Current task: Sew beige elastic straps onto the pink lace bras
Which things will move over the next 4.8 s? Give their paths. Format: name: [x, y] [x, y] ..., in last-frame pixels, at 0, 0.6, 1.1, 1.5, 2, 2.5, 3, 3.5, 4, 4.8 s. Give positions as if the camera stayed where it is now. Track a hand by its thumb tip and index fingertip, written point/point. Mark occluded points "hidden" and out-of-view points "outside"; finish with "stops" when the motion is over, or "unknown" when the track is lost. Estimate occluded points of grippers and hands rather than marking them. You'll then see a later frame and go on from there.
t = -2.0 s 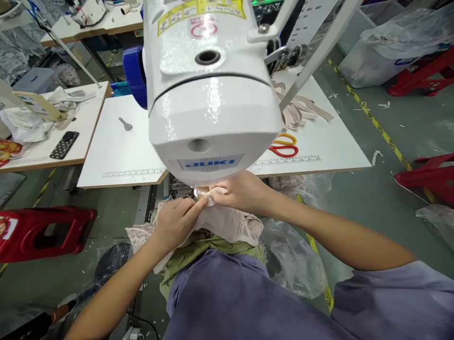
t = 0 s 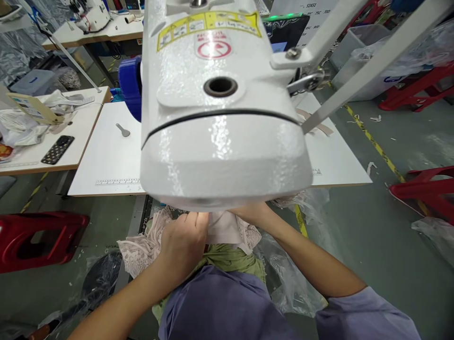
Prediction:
pink lace bra: [227, 230] [225, 229] [216, 227] [209, 294] [189, 257] [195, 262] [222, 253] [219, 264] [210, 263] [204, 263]
red and yellow scissors: [285, 162] [285, 162] [285, 162] [285, 162] [285, 162] [285, 162] [285, 162] [281, 207] [225, 260] [218, 266]
left hand: [196, 222]/[204, 216] [194, 222]/[203, 208] [194, 223]/[190, 216] [200, 257]/[208, 256] [176, 241]/[176, 243] [185, 247]/[193, 247] [195, 233]/[194, 247] [197, 237]/[202, 246] [202, 242]/[208, 251] [197, 238]/[199, 250]
right hand: [215, 197]/[207, 193] [220, 200]/[213, 185] [222, 206]/[221, 197] [209, 282]/[218, 285] [187, 237]/[189, 234] [195, 247]/[190, 232] [248, 187]/[240, 180] [280, 212]/[277, 199] [230, 260]/[223, 243] [223, 262]/[219, 245]

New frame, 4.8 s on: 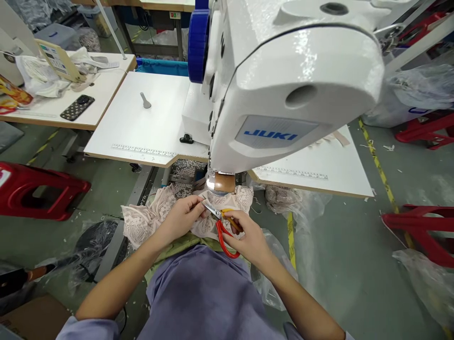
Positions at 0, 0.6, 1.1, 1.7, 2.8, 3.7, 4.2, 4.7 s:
pink lace bra: [210, 225] [217, 225] [221, 226] [223, 224] [236, 198] [239, 197] [227, 202] [227, 203]
red and yellow scissors: [225, 227] [235, 231] [244, 228] [299, 163] stops
left hand: [207, 203]/[206, 215] [212, 205]/[211, 216] [206, 200]/[208, 209] [198, 202]/[200, 203] [220, 191]/[222, 183] [219, 187]/[220, 181] [207, 187]/[213, 182] [209, 188]/[216, 183]
right hand: [224, 232]/[222, 217] [232, 235]/[231, 221] [242, 232]/[240, 222] [275, 184]/[272, 177] [233, 161]/[232, 159] [231, 160]/[232, 162] [231, 171]/[226, 170] [236, 170]/[233, 160]

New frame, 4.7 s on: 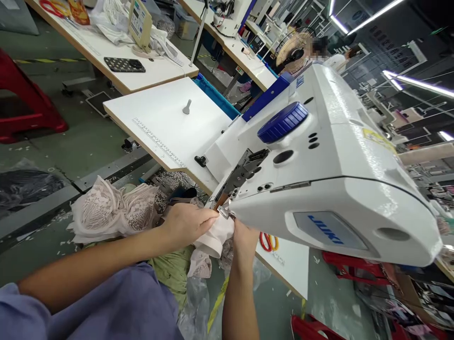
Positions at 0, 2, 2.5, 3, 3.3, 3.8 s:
pink lace bra: [213, 238] [180, 267] [205, 289] [208, 286] [205, 272] [203, 269]
beige elastic strap: hidden hidden hidden [272, 192] [278, 203] [226, 249]
left hand: [211, 216]/[216, 215] [187, 254]/[164, 259] [205, 289]/[201, 276] [214, 279]/[193, 271] [212, 254]/[194, 255] [207, 256]/[192, 263]
right hand: [235, 214]/[235, 203] [200, 285]/[204, 290] [219, 257]/[219, 262] [264, 192]/[266, 193] [277, 201]/[274, 207] [229, 257]/[219, 252]

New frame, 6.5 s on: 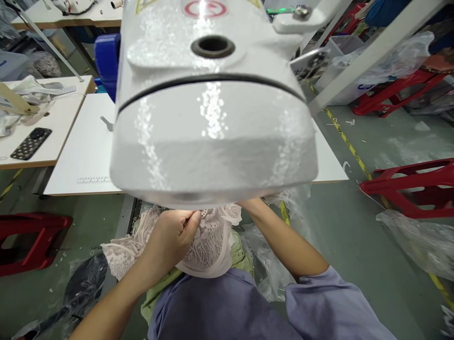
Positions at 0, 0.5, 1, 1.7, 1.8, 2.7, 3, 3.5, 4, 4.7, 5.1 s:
pink lace bra: [209, 242] [214, 232] [218, 233] [226, 228] [227, 231] [226, 228] [220, 228] [215, 232] [216, 231] [242, 277] [227, 293]
beige elastic strap: hidden hidden hidden hidden hidden hidden hidden hidden hidden [209, 238] [204, 261]
left hand: [199, 213]/[206, 207] [191, 221]/[196, 212] [194, 224]/[199, 212] [215, 229]/[209, 205] [215, 228]/[209, 204] [210, 223]/[210, 202] [191, 220]/[181, 201] [197, 214]/[186, 200] [198, 212]/[183, 204] [194, 239]/[198, 245] [176, 255]/[169, 268]

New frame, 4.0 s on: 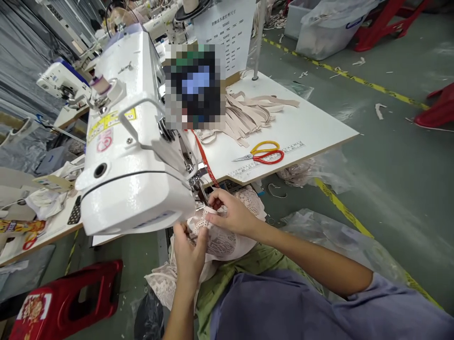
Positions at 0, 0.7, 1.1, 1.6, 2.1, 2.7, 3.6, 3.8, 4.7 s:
pink lace bra: [223, 239] [256, 276] [248, 297] [265, 307] [242, 298] [226, 263] [211, 241] [202, 250] [207, 258]
beige elastic strap: hidden [214, 247] [205, 268] [128, 318] [219, 280] [222, 261] [226, 238] [222, 244] [224, 257]
left hand: [202, 226]/[191, 222] [199, 251]/[209, 256] [179, 267]/[176, 280] [52, 297]/[35, 315] [219, 284]/[219, 288] [241, 286]/[233, 263] [215, 263]/[216, 260] [209, 258]/[212, 257] [221, 272]/[224, 277]
right hand: [206, 216]/[211, 205] [231, 244]/[225, 237] [247, 274]/[241, 265] [284, 280]/[275, 273] [233, 280]/[228, 273] [235, 237]/[238, 239] [239, 242]/[237, 244] [238, 249]/[234, 250] [229, 263]/[226, 269]

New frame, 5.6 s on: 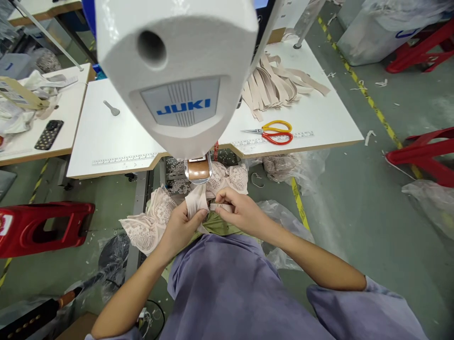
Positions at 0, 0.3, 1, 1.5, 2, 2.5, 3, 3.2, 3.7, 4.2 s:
pink lace bra: [198, 201] [201, 200] [203, 198] [200, 200] [194, 207] [185, 179] stops
beige elastic strap: [216, 206] [216, 207] [218, 205] [218, 202] [222, 195] [207, 166] [208, 167] [209, 168] [216, 164] [213, 165]
left hand: [206, 209]/[206, 206] [209, 212]/[209, 213] [213, 204]/[207, 207] [210, 204]/[207, 203] [185, 202]/[186, 192] [198, 209]/[192, 176] [192, 197]/[198, 176] [197, 195]/[200, 172] [200, 192]/[201, 170] [196, 195]/[199, 175]
right hand: [218, 209]/[217, 205] [219, 210]/[221, 211] [215, 207]/[212, 207] [215, 206]/[216, 210] [213, 203]/[211, 205] [208, 168]/[215, 171] [205, 169]/[209, 173] [209, 166]/[205, 166] [207, 163]/[206, 165] [214, 166]/[203, 168]

